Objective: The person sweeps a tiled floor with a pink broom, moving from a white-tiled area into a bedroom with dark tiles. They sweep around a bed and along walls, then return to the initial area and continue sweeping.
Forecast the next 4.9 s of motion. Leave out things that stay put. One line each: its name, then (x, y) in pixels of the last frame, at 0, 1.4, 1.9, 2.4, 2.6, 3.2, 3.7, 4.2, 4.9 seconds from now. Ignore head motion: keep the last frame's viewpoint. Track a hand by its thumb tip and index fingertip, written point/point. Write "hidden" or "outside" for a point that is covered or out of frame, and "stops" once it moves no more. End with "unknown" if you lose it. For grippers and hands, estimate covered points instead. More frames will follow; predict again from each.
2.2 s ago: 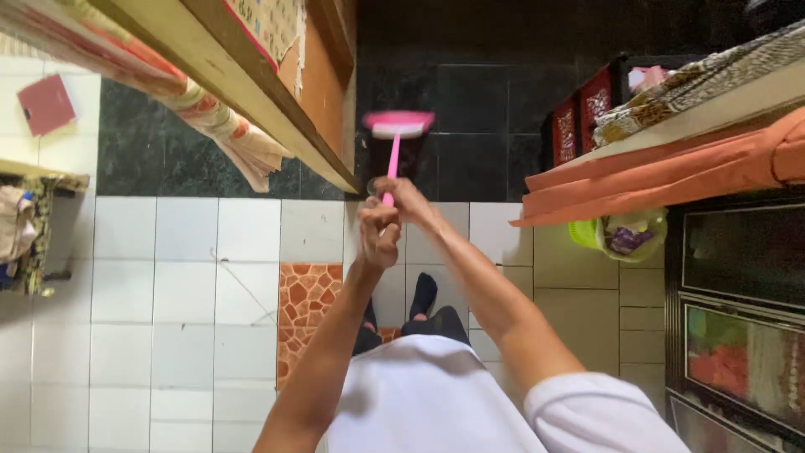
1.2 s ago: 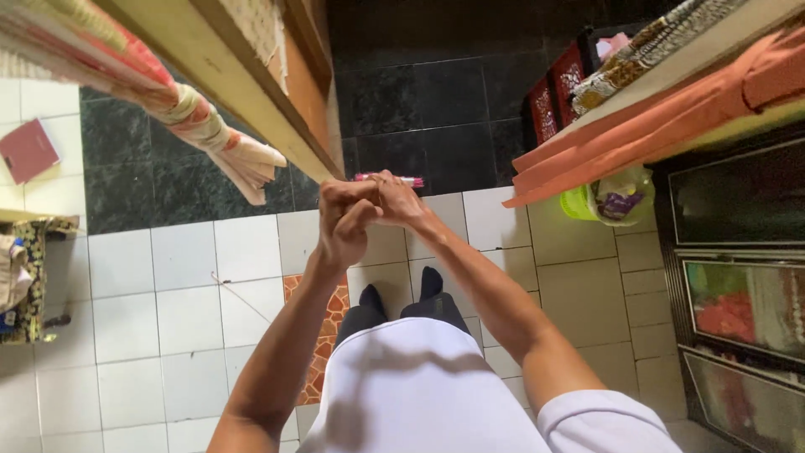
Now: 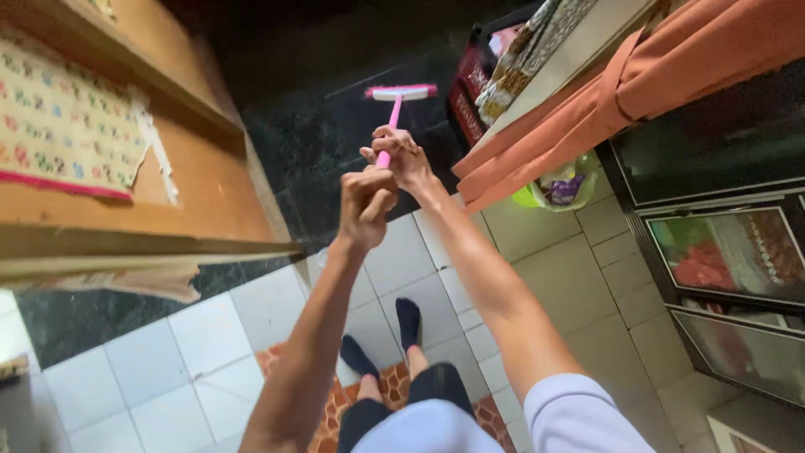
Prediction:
pink broom: (394, 120) (371, 293) (282, 390) (262, 372) (249, 417) outside (375, 447) outside outside
left hand: (392, 190)/(383, 210) (311, 411)/(315, 419) outside outside outside outside outside outside outside
right hand: (363, 151)/(375, 157) (349, 292)/(351, 293) (278, 391)/(268, 376) (262, 380)/(271, 375) (261, 403)/(269, 400) (296, 420)/(302, 424) (341, 413)/(338, 401) outside outside/(323, 452)

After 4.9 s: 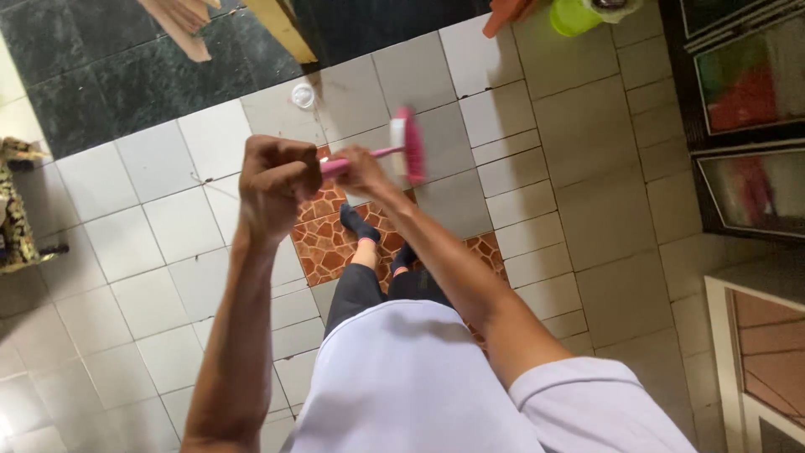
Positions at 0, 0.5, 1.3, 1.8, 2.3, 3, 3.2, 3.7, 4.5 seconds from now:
pink broom: (375, 154) (283, 182) (189, 107) (210, 65) outside outside outside (117, 20) (307, 182)
small clear plastic cup: (303, 94) (303, 94) (254, 72) (183, 44) stops
left hand: (318, 178)/(311, 199) outside/(6, 240) (143, 151)/(169, 164) (82, 26)/(104, 50) outside outside outside unknown
right hand: (341, 180)/(333, 169) (224, 209)/(228, 205) (230, 152)/(227, 136) (245, 95)/(236, 93) (203, 34)/(205, 41) (202, 65)/(220, 71) (224, 40)/(231, 37) (23, 58)/(83, 42) (205, 169)/(234, 149)

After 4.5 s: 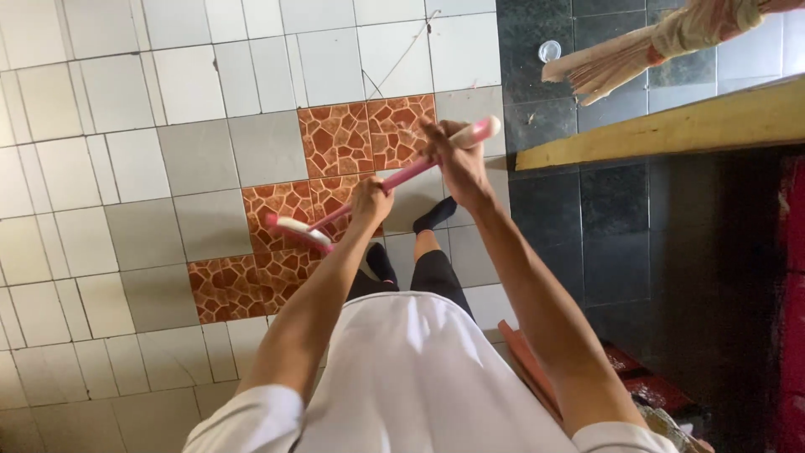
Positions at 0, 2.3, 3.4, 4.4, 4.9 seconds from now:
pink broom: (392, 182) outside outside outside outside
long thin stick: (401, 58) hidden outside outside outside
left hand: (396, 188)/(389, 193) outside outside/(529, 5) outside outside
right hand: (418, 118)/(432, 150) outside outside outside outside

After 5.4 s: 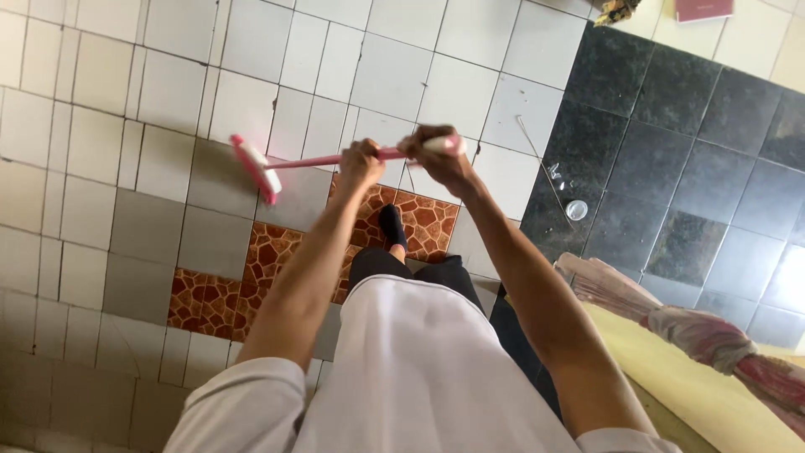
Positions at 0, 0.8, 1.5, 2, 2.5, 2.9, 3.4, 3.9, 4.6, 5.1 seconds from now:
pink broom: (340, 160) (554, 72) (308, 89) (546, 47) outside outside outside outside outside outside
left hand: (389, 158)/(381, 156) (565, 103)/(553, 89) (353, 87)/(348, 88) (590, 75)/(590, 66) outside outside (593, 19)/(594, 15) outside outside outside
right hand: (403, 140)/(409, 152) (563, 9)/(579, 36) (360, 45)/(365, 50) outside outside outside outside outside outside outside

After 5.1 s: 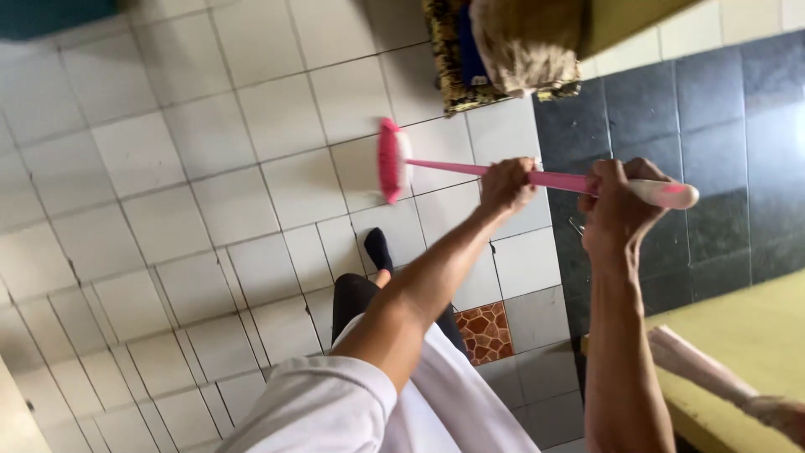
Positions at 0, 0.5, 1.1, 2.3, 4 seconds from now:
pink broom: (484, 171) (601, 196) (665, 221) (579, 181) outside
left hand: (534, 179)/(526, 181) (592, 194)/(578, 202) (651, 222)/(640, 219) (600, 194)/(586, 199) outside
right hand: (596, 163)/(605, 184) (712, 181)/(741, 214) (752, 247)/(753, 261) (710, 206)/(719, 228) (734, 126)/(686, 127)

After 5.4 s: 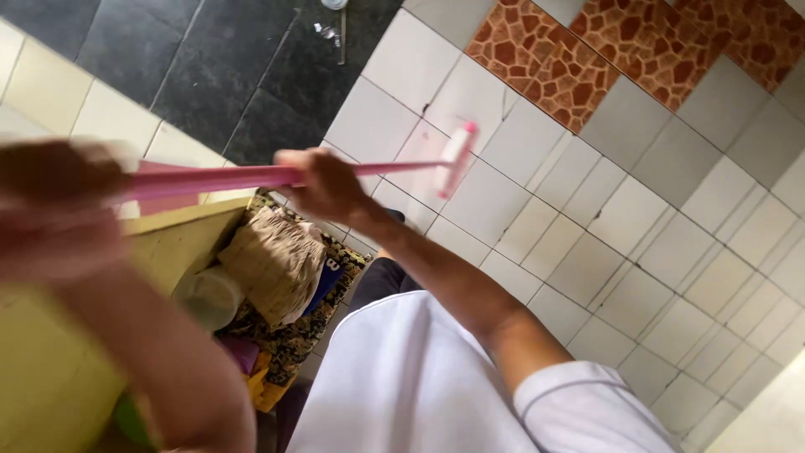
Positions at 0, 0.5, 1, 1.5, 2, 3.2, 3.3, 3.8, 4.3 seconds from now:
pink broom: (352, 170) (366, 128) outside outside outside outside outside outside outside
left hand: (17, 158)/(95, 189) (322, 100)/(297, 167) (50, 13)/(87, 105) outside/(330, 12) outside outside outside outside outside
right hand: (278, 187)/(284, 178) (340, 140)/(355, 144) (196, 52)/(240, 67) outside/(314, 7) outside outside outside outside outside

